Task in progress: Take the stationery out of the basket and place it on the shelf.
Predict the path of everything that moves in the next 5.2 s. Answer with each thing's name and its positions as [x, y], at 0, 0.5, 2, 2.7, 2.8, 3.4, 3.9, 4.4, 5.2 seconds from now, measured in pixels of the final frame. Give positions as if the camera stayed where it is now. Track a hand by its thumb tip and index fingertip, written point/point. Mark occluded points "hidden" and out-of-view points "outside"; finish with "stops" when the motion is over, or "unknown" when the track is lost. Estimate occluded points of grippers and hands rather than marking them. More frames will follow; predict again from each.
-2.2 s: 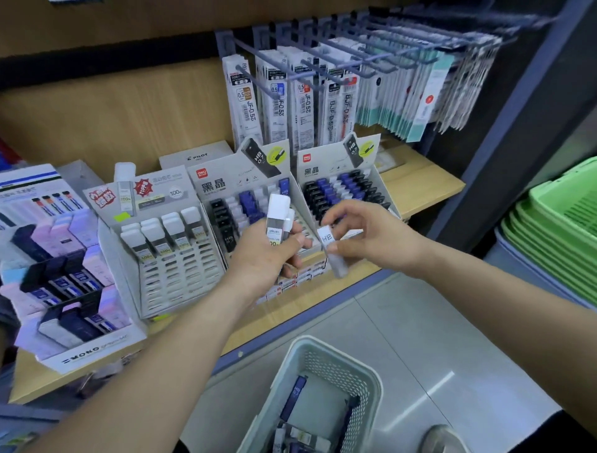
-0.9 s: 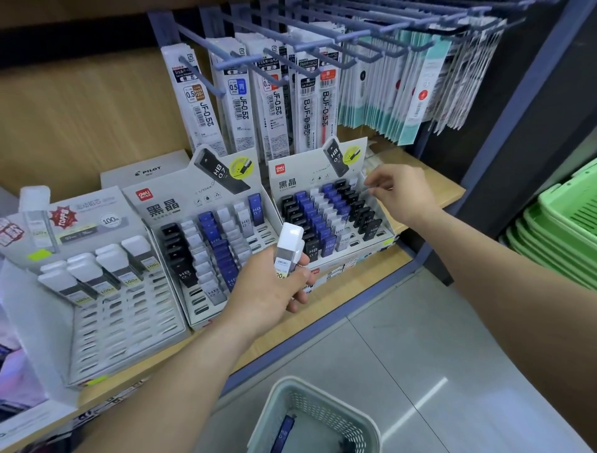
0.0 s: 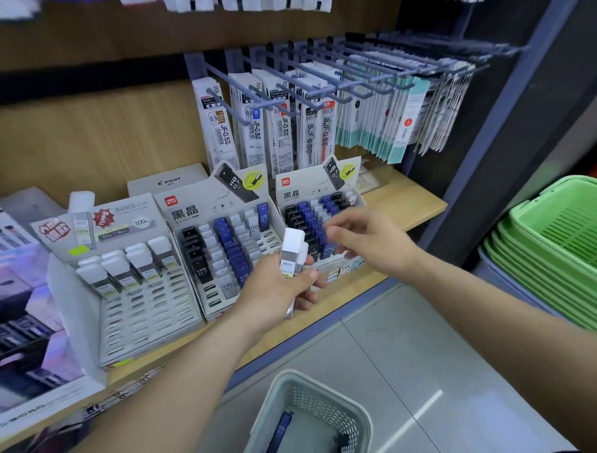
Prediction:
pale green plastic basket: [311, 420] [311, 420] [311, 420] [311, 420] [311, 420] [311, 420] [311, 420] [311, 420] outside
white-capped pencil lead case: [301, 259] [304, 265] [179, 253] [167, 255] [167, 256] [167, 260] stops
white-capped pencil lead case: [290, 254] [284, 262] [90, 316] [89, 309] [92, 305] [96, 266] [107, 285] [102, 288] [100, 288]
left hand: [313, 270]/[312, 264] [312, 285]/[318, 275] [80, 335]/[82, 324] [77, 330]/[84, 315] [81, 326]/[86, 313] [18, 337]/[16, 322] [48, 363]/[46, 341] [44, 367]/[43, 345] outside
right hand: [329, 230]/[326, 231] [310, 271]/[309, 259] [168, 249]/[160, 248] [152, 248]/[140, 238] [116, 261]/[105, 257] [92, 246]/[80, 244] [100, 275]/[96, 273] [96, 286]/[83, 268] [349, 437]/[349, 411]

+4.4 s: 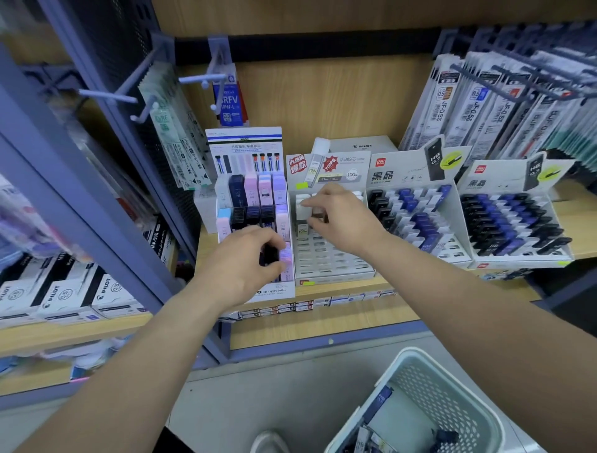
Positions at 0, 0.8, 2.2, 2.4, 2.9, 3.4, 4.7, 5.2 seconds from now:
pale green plastic basket: [418, 413] [402, 450] [392, 437] [393, 438] [400, 413] [399, 411] [409, 411] [409, 411]
blue HB lead case: hidden hidden hidden hidden hidden [414, 414] [420, 364] [415, 354]
white-capped pencil lead case: hidden hidden hidden hidden hidden [425, 400] [420, 343] [416, 330]
white-capped pencil lead case: hidden hidden hidden hidden hidden [418, 386] [404, 332] [402, 321]
left hand: [285, 263]/[283, 247] [407, 443]/[401, 413] outside/[393, 451] outside outside/[407, 431] [432, 413]/[413, 398] [430, 357]/[429, 356] [426, 346]/[428, 346]
right hand: [312, 217]/[302, 200] [489, 432]/[488, 409] [478, 387]/[475, 399] [478, 387]/[476, 400] [473, 358]/[475, 370] [484, 385]/[488, 383] [427, 409]/[424, 400] [433, 442]/[443, 438]

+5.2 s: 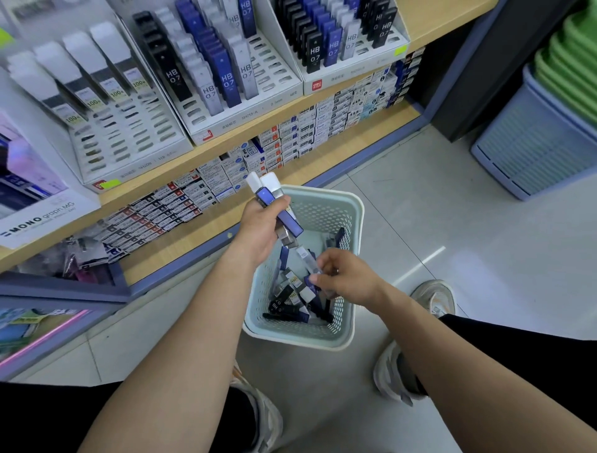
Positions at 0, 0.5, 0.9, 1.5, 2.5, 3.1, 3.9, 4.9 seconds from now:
translucent grey HB lead case: [310, 262] [331, 215] [279, 201] [104, 113] outside [240, 6] hidden hidden
blue HB lead case: [280, 212] [278, 209] [199, 235] [66, 202] [102, 67] [142, 76] [162, 61] outside
white-capped pencil lead case: [274, 189] [283, 175] [207, 180] [46, 146] [95, 5] [136, 20] [152, 1] [184, 27]
white-capped pencil lead case: [257, 185] [261, 162] [161, 168] outside outside [101, 21] [115, 3] [155, 7]
left hand: [289, 200]/[289, 199] [295, 199]/[288, 197] [231, 208]/[214, 192] [57, 156]/[67, 146] [120, 24]/[96, 23] [163, 42]/[134, 38] [185, 27]/[155, 15] [209, 35]/[189, 25]
right hand: [310, 279]/[319, 273] [333, 200]/[310, 212] [256, 199]/[252, 174] [95, 78]/[94, 59] outside outside outside outside

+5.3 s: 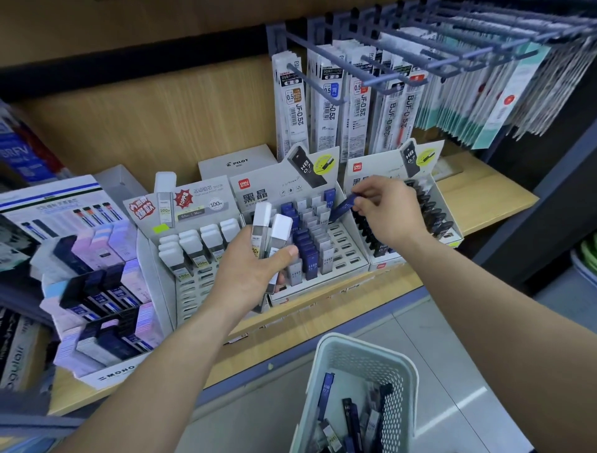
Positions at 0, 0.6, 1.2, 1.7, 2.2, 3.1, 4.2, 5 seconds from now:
blue HB lead case: [343, 207] [334, 208] [331, 206] hidden hidden hidden hidden hidden
white-capped pencil lead case: [278, 239] [266, 244] [276, 243] [283, 243] [309, 236] [225, 246] [191, 258] hidden
white-capped pencil lead case: [260, 229] [249, 234] [259, 233] [267, 232] [267, 230] [154, 263] [129, 286] [213, 233]
white-capped pencil lead case: hidden hidden hidden hidden hidden [165, 274] [138, 297] [160, 292]
left hand: [293, 244]/[280, 235] [282, 250]/[268, 243] [294, 250]/[278, 241] [302, 251]/[285, 242] [292, 233]/[287, 244] [175, 273]/[173, 275] [147, 300]/[150, 283] [180, 294]/[179, 270]
right hand: [360, 199]/[353, 191] [345, 201]/[338, 193] [348, 212]/[337, 185] [311, 208]/[301, 206] [325, 217]/[321, 213] [232, 233]/[228, 228] [200, 253]/[184, 243] [226, 210]/[216, 201]

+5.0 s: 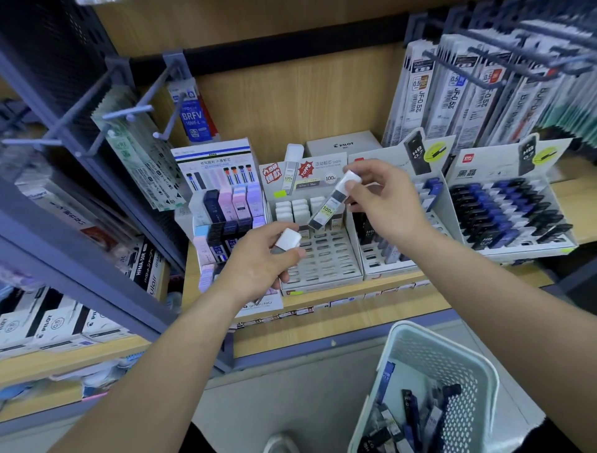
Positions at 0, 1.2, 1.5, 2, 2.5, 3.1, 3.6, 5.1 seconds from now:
white-capped pencil lead case: [335, 201] [322, 216] [319, 218] hidden hidden hidden hidden hidden
white-capped pencil lead case: [285, 245] [282, 238] [279, 240] [307, 236] [324, 220] [348, 212] [343, 222] hidden
white-capped pencil lead case: hidden hidden hidden hidden [295, 234] [285, 236] [283, 231] [295, 234]
left hand: [301, 249]/[301, 229] [302, 248]/[295, 208] [299, 250]/[290, 221] [327, 252]/[329, 229] [312, 234]/[319, 217] [288, 239]/[291, 221] [281, 239]/[290, 214] [290, 243]/[285, 228]
right hand: [349, 182]/[344, 172] [330, 209]/[323, 204] [326, 213]/[319, 207] [312, 223]/[319, 225] [339, 200]/[337, 194] [351, 204]/[355, 200] [343, 217]/[344, 215] [296, 213]/[295, 206]

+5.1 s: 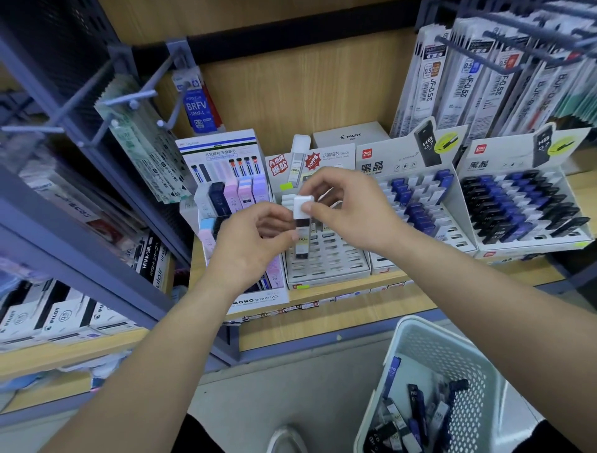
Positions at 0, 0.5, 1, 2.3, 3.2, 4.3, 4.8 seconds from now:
pale green plastic basket: [431, 392] [431, 392] [431, 392] [431, 392] [425, 413] stops
bunch of dark and grey lead cases: hidden hidden hidden [443, 441] [431, 408] [441, 403] [443, 399]
left hand: [297, 236]/[292, 221] [264, 254]/[267, 246] [264, 259]/[267, 251] [426, 450]/[418, 415] [439, 425]/[423, 401] [453, 420]/[444, 407] [454, 419]/[445, 403]
right hand: [304, 205]/[302, 198] [306, 218]/[304, 214] [296, 219]/[291, 215] [512, 431]/[516, 408] [483, 407]/[487, 398] [485, 409]/[489, 399] [488, 411]/[491, 401]

